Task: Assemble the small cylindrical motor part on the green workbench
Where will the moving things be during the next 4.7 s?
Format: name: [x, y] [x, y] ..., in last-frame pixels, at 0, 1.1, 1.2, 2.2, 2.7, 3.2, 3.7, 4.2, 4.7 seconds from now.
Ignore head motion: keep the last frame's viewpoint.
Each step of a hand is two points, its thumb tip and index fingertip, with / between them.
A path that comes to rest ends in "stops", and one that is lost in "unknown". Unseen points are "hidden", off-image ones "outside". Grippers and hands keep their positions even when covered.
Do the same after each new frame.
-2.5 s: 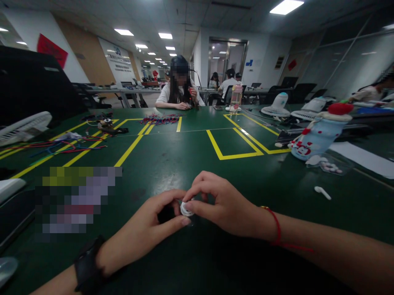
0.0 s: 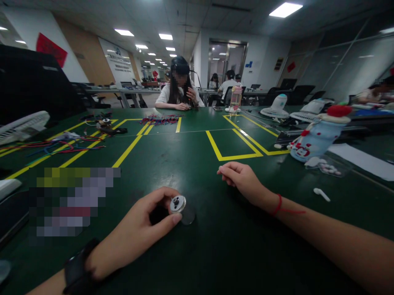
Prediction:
small silver cylindrical motor: [180, 208] [181, 211] [181, 210] [184, 210] [177, 212] [187, 210] [189, 211] stops
tiny metal gear: hidden [199, 215] [200, 215] [201, 203] [178, 205] [187, 203] [197, 208] [207, 212] [210, 213]
left hand: [180, 212]/[182, 202] [176, 217]/[183, 201] [176, 216]/[183, 200] [181, 218]/[186, 204] [172, 221]/[179, 202] [180, 218]/[187, 200] [186, 218]/[192, 201] stops
right hand: [220, 167]/[218, 174] [204, 220]/[200, 216] [204, 221]/[199, 217] [202, 209]/[200, 204] [182, 200]/[179, 193] [214, 174]/[214, 178] [190, 205]/[188, 200] [210, 219]/[206, 213] [215, 184]/[214, 186]

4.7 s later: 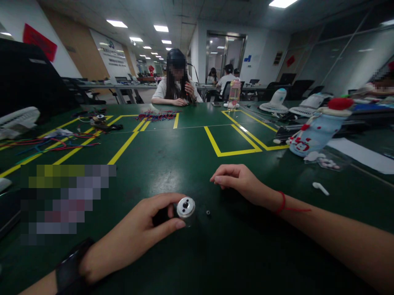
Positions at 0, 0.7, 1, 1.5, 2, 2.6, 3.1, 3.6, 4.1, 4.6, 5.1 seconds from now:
small silver cylindrical motor: [186, 211] [177, 212] [170, 216] [180, 217] [178, 217] [176, 214] [177, 216] [164, 222] [181, 219] [187, 222] [184, 220]
tiny metal gear: [208, 213] [182, 209] [170, 207] [180, 208] [184, 195] [201, 219] [201, 219] [157, 214] [182, 209] [187, 212] [199, 207]
left hand: [181, 219]/[186, 201] [173, 221]/[181, 203] [162, 227]/[171, 207] [173, 227]/[180, 205] [171, 231]/[179, 210] [170, 225]/[179, 205] [170, 228]/[179, 207] [160, 234]/[172, 208] [172, 232]/[182, 207] [179, 234]/[190, 208] [178, 235]/[188, 210]
right hand: [214, 179]/[212, 181] [174, 211]/[170, 203] [193, 178]/[194, 179] [208, 181]/[210, 183] [187, 205]/[184, 200] [204, 202]/[198, 196] [209, 228]/[202, 212] [157, 224]/[157, 214] [212, 187]/[214, 189] [214, 189]/[212, 189] [200, 214]/[198, 207]

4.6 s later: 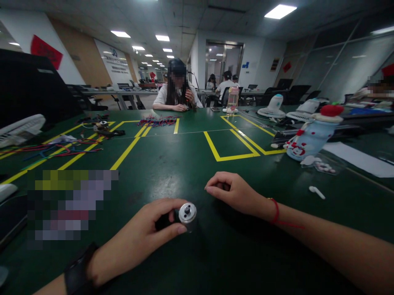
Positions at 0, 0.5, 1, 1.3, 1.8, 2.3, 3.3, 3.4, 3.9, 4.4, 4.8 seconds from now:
tiny metal gear: [188, 209] [196, 205] [210, 213] [210, 213] [205, 208] [185, 207] [185, 207] [185, 204] [208, 221] [208, 221] [205, 214]
right hand: [208, 192]/[207, 192] [197, 209]/[196, 205] [213, 189]/[210, 190] [218, 167]/[216, 173] [208, 213]/[205, 208] [189, 202]/[189, 196] [187, 212]/[183, 206] [186, 207]/[185, 205] [213, 224]/[204, 216] [220, 181]/[218, 182] [208, 219]/[204, 214]

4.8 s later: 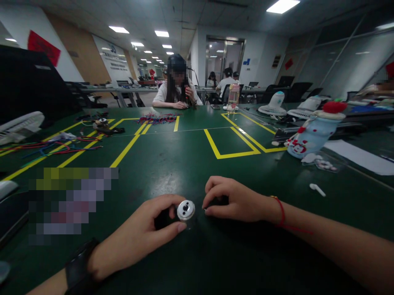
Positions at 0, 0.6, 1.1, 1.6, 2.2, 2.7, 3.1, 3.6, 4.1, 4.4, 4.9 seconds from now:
small silver cylindrical motor: [186, 214] [184, 218] [188, 217] [187, 218] [196, 219] [190, 213] [190, 216] [192, 215] [181, 217] [187, 220] [188, 217]
tiny metal gear: [204, 209] [185, 210] [188, 209] [187, 209] [197, 202] [210, 217] [210, 217] [210, 215] [180, 208] [187, 211] [188, 208]
left hand: [184, 223]/[190, 208] [181, 230]/[187, 212] [184, 226]/[190, 209] [186, 228]/[192, 208] [193, 231]/[198, 211] [188, 221]/[194, 204] [186, 225]/[191, 209] [189, 223]/[195, 208] [177, 228]/[184, 209] [181, 232]/[188, 212] [184, 227]/[191, 210]
right hand: [208, 215]/[204, 210] [193, 204]/[190, 197] [227, 159]/[226, 167] [192, 217]/[185, 209] [202, 211]/[198, 208] [213, 221]/[206, 214] [232, 158]/[230, 162] [214, 220]/[210, 215] [182, 214]/[179, 210] [204, 188]/[205, 187] [222, 166]/[225, 174]

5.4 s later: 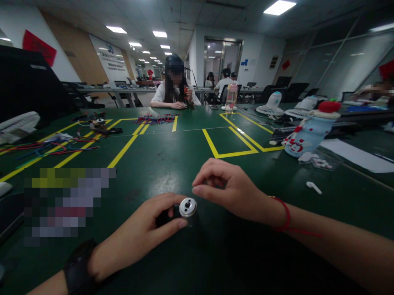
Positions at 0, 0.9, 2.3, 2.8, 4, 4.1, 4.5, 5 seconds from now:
small silver cylindrical motor: [188, 211] [194, 206] [187, 209] [190, 207] [185, 207] [185, 207] [187, 205] [180, 206]
tiny metal gear: [193, 188] [216, 206] [187, 202] [190, 201] [206, 209] [206, 209] [202, 200] [180, 199]
left hand: [183, 221]/[192, 202] [190, 213]/[196, 200] [183, 217]/[188, 203] [187, 216]/[193, 199] [180, 215]/[187, 201] [180, 215]/[187, 201] [183, 213]/[190, 199] [176, 214]/[182, 200]
right hand: [195, 196]/[195, 193] [224, 169]/[225, 171] [222, 159]/[221, 166] [201, 198]/[198, 193] [216, 166]/[216, 169] [215, 169]/[215, 171] [204, 206]/[202, 202] [189, 187]/[188, 184]

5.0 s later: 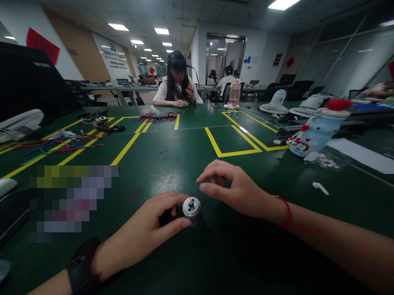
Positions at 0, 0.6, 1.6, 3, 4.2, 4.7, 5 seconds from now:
small silver cylindrical motor: [191, 211] [196, 210] [197, 204] [192, 210] [196, 211] [192, 211] [198, 206]
tiny metal gear: [191, 202] [196, 202] [217, 207] hidden [195, 204] [209, 207] [215, 210]
left hand: [187, 220]/[194, 204] [193, 218]/[198, 203] [194, 213]/[200, 199] [189, 219]/[196, 200] [192, 220]/[199, 205] [190, 220]/[199, 204] [195, 213]/[204, 199]
right hand: [204, 189]/[201, 186] [231, 158]/[230, 165] [221, 213]/[216, 210] [195, 207]/[190, 202] [203, 205]/[199, 194] [212, 213]/[209, 206] [219, 217]/[215, 211]

